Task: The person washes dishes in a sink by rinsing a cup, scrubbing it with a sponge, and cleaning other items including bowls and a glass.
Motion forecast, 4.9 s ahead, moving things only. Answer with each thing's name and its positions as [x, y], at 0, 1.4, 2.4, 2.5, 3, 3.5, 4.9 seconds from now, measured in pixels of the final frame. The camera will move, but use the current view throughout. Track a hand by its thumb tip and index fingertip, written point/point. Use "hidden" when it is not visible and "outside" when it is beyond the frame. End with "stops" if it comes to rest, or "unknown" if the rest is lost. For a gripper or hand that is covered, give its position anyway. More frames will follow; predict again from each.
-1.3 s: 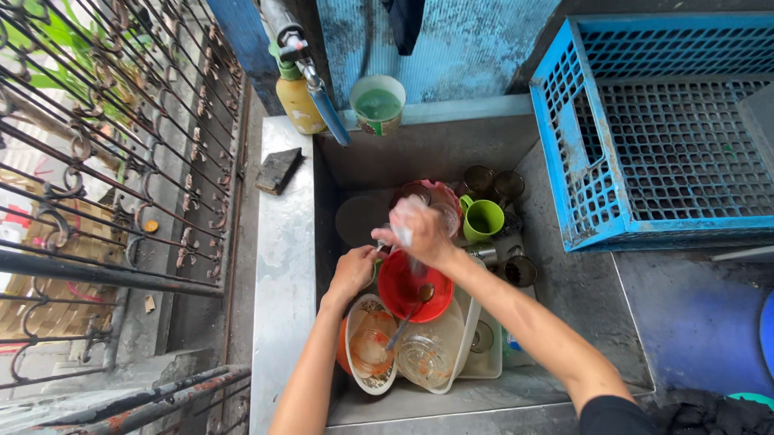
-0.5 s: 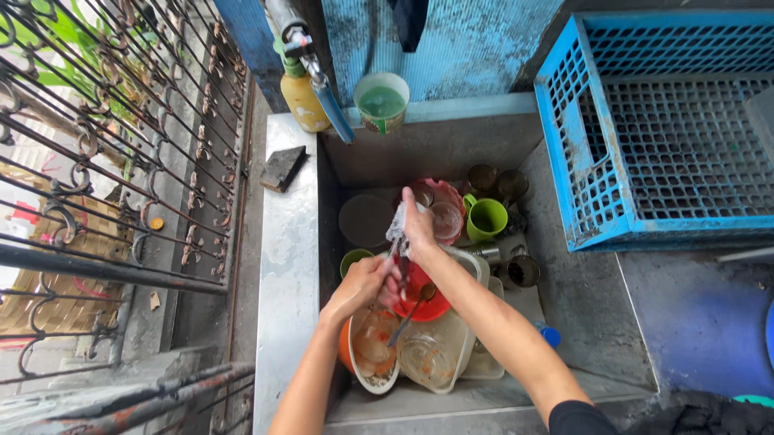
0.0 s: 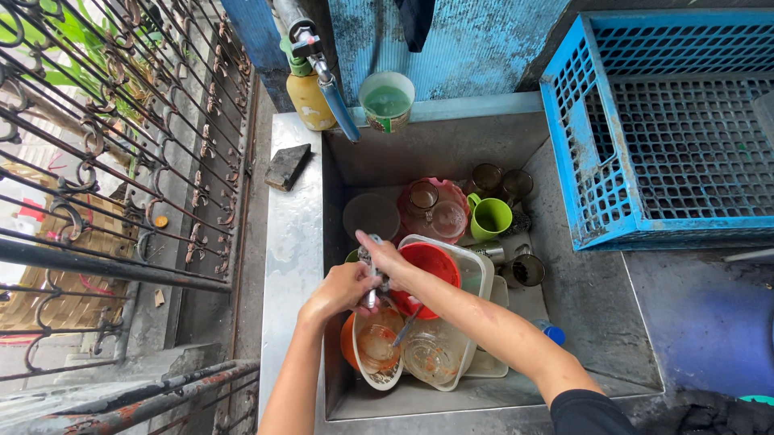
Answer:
soapy scrubbing sponge: [369, 256] [443, 213] [426, 212] [413, 233] [395, 243] [382, 243] [373, 203]
clear glass mug: [447, 219] [445, 225] [391, 225] [383, 230] [395, 244] [392, 255] [381, 255]
left hand: [377, 275]/[375, 291] [367, 258]/[364, 253] [351, 209]/[375, 213] [355, 210]/[370, 214] [374, 211]/[377, 204] [370, 211]/[369, 203] [353, 208]/[382, 211]
right hand: [356, 234]/[362, 253] [433, 188]/[436, 186] [408, 211]/[417, 211] [392, 247]/[394, 241] [393, 265]/[394, 237] [387, 286]/[373, 242] [359, 204]/[367, 201]

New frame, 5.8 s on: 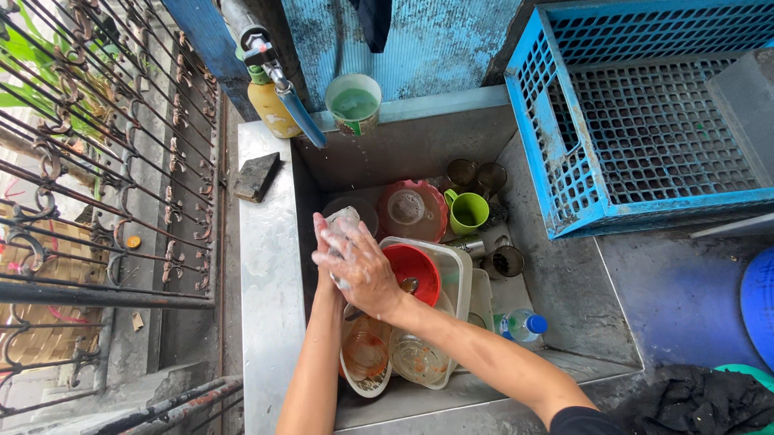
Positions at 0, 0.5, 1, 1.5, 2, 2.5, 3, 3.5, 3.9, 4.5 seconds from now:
soapy scrubbing sponge: [339, 248] [347, 249] [375, 224] [361, 201] [381, 207] [381, 209] [382, 211] [382, 213] [425, 202] [453, 202]
clear glass mug: [343, 239] [342, 237] [336, 248] [335, 237] [326, 209] [330, 193] [334, 199] [331, 194] [334, 189] [354, 224]
round translucent plastic container: [352, 213] [352, 213] [352, 213] [352, 213] [352, 213] [352, 213] [366, 219] [363, 216] [386, 195] [419, 201]
left hand: [322, 211]/[356, 212] [303, 217]/[347, 205] [291, 226]/[339, 203] [326, 227]/[334, 215] [359, 208]/[310, 189] [357, 199]/[307, 177] [358, 206]/[310, 183] [358, 199]/[308, 177] [358, 195]/[311, 173] [367, 239]/[344, 212]
right hand: [328, 259]/[321, 251] [335, 250]/[344, 233] [348, 224]/[360, 229] [350, 215]/[342, 198] [374, 212]/[377, 208] [377, 232]/[382, 235] [369, 230]/[378, 218] [368, 224]/[376, 220] [407, 209]/[416, 200] [447, 211]/[449, 205]

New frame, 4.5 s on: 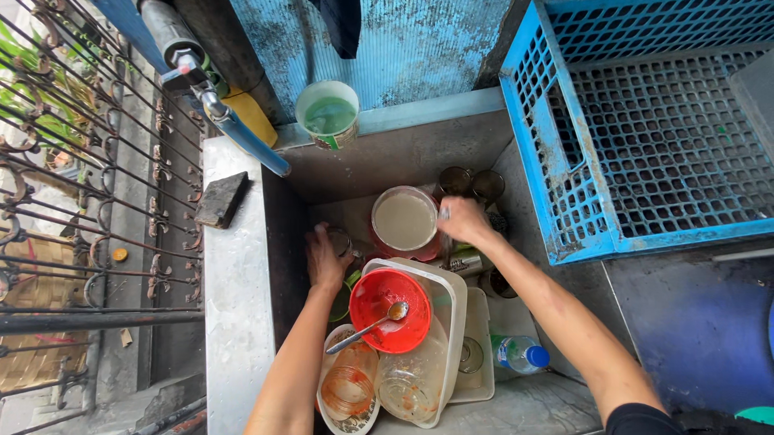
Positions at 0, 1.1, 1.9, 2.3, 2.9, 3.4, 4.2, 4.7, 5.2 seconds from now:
soapy scrubbing sponge: [444, 214] [440, 184] hidden hidden [348, 307] [375, 276] [476, 239] [488, 244] [489, 241]
tall glass mug: [456, 181] [435, 176] [277, 258] [329, 292] [365, 311] [392, 291] [490, 256] [494, 260] [498, 256]
left hand: [352, 257]/[326, 228] [436, 232]/[399, 176] [291, 281]/[270, 238] [342, 300]/[336, 239] [346, 250]/[354, 240] [376, 237]/[377, 231] [508, 209]/[469, 207] [499, 221]/[476, 218] [499, 217]/[482, 218]
right hand: [437, 224]/[440, 217] [429, 191]/[434, 191] [324, 224]/[331, 216] [338, 297]/[350, 275] [361, 361]/[351, 319] [382, 345]/[377, 295] [466, 298]/[465, 241] [487, 291]/[474, 249] [499, 293]/[482, 254]

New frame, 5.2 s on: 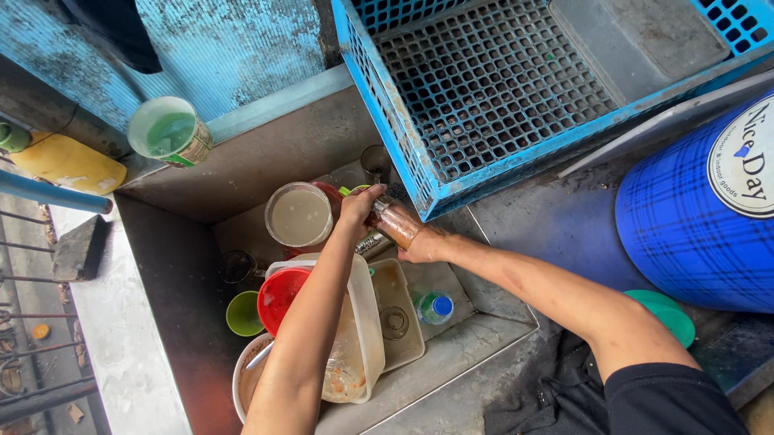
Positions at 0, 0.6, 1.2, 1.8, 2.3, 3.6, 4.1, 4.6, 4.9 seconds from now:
soapy scrubbing sponge: [382, 209] hidden hidden hidden hidden hidden hidden [236, 247] hidden
tall glass mug: [395, 221] [381, 218] [364, 221] [401, 225] [330, 199] [238, 233] stops
tall drinking glass: [376, 163] [376, 163] [376, 163] [376, 163] [376, 163] [383, 159] [322, 170] [260, 260] [230, 256]
left hand: [385, 184]/[376, 189] [372, 186]/[357, 188] [347, 174]/[336, 187] [406, 193]/[393, 179] [290, 171]/[299, 188] [211, 253]/[225, 245] [252, 206]/[264, 209] [225, 211]/[247, 209] [194, 223]/[238, 227]
right hand: [403, 255]/[379, 223] [410, 250]/[399, 241] [379, 243]/[350, 226] [394, 252]/[381, 225] [326, 220]/[330, 215] [365, 165]/[374, 165] [309, 188]/[320, 192] [266, 308]/[216, 251] [271, 297]/[258, 266]

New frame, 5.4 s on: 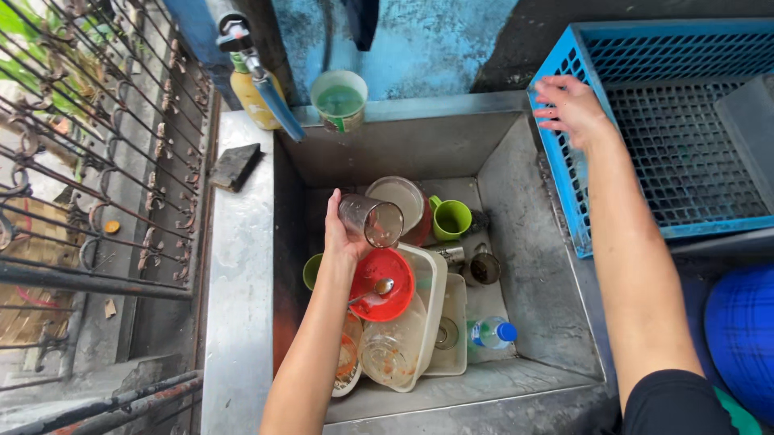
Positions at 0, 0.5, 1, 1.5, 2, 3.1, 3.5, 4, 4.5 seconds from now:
tall drinking glass: [370, 220] [397, 205] [381, 208] [389, 211] [387, 205] [483, 224] [511, 240] [515, 244] [488, 228]
blue plastic crate: [671, 139] [678, 136] [672, 132] [662, 142] [676, 155] stops
left hand: [339, 188]/[356, 201] [362, 167]/[385, 186] [351, 171]/[369, 183] [360, 173]/[379, 187] [356, 167]/[381, 183] [493, 180]/[458, 175] [504, 200]/[468, 190] [504, 205]/[469, 198] [474, 191]/[439, 187]
right hand: [535, 86]/[540, 84] [429, 197]/[429, 195] [600, 114]/[612, 70] [593, 132]/[587, 89] [456, 183]/[443, 182] [442, 220]/[458, 183] [470, 238]/[481, 203] [478, 245]/[476, 213] [483, 270]/[477, 257]

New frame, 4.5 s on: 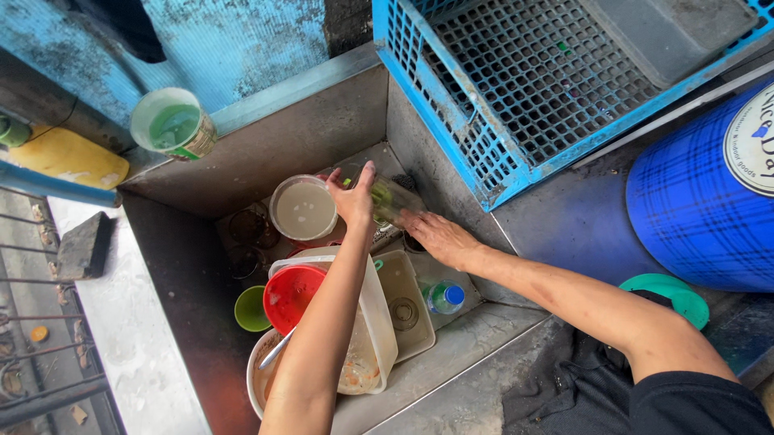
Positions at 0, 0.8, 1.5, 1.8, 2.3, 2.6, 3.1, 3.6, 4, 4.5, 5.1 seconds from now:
soapy scrubbing sponge: hidden hidden hidden hidden hidden [344, 273] [400, 225] [404, 215] [398, 219] [400, 226] [360, 251]
tall drinking glass: [392, 203] [342, 141] [352, 172] [352, 172] hidden hidden hidden hidden hidden hidden hidden
dark-tinted glass mug: [410, 239] [410, 239] [410, 239] [416, 245] [365, 299] [368, 314] [441, 282] [441, 261] [429, 266] [427, 270] [390, 290]
left hand: [373, 163]/[340, 170] [256, 176]/[269, 194] [319, 236]/[314, 224] [354, 246]/[346, 228] [304, 229]/[340, 223] [312, 233]/[324, 228] [414, 198]/[381, 199] [419, 185]/[383, 190] [407, 189]/[370, 192] [410, 189]/[372, 189] [353, 216]/[360, 217]
right hand: [415, 238]/[405, 227] [335, 156]/[341, 155] [412, 250]/[402, 208] [415, 244]/[413, 214] [379, 251]/[390, 177] [364, 270]/[356, 243] [438, 261]/[404, 213] [440, 254]/[409, 204] [427, 259]/[398, 204] [425, 258]/[401, 211] [406, 272]/[371, 230]

